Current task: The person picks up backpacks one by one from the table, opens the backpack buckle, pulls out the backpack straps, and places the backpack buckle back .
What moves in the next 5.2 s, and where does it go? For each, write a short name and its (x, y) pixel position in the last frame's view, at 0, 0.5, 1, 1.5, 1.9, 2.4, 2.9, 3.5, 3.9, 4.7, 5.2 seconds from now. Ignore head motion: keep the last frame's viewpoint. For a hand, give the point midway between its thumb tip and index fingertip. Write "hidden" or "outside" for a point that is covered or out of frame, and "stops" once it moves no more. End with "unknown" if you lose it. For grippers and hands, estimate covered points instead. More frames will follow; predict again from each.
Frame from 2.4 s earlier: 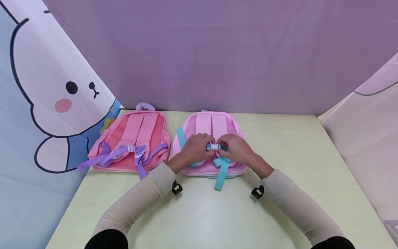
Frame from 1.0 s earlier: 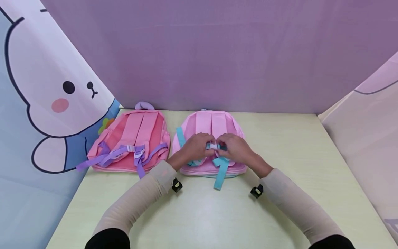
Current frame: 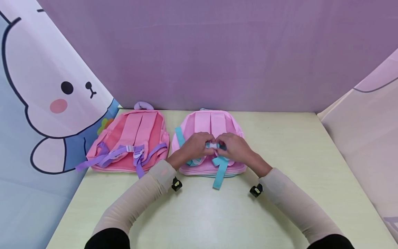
light pink backpack's teal chest strap with buckle: (213, 145) (213, 145) (213, 145) (213, 144) (213, 144) (212, 144) (211, 144) (204, 145) (208, 144) stops
left hand: (215, 147) (214, 148) (214, 146) (213, 145) (209, 145) (208, 146) (205, 146) (204, 146) (207, 147) stops

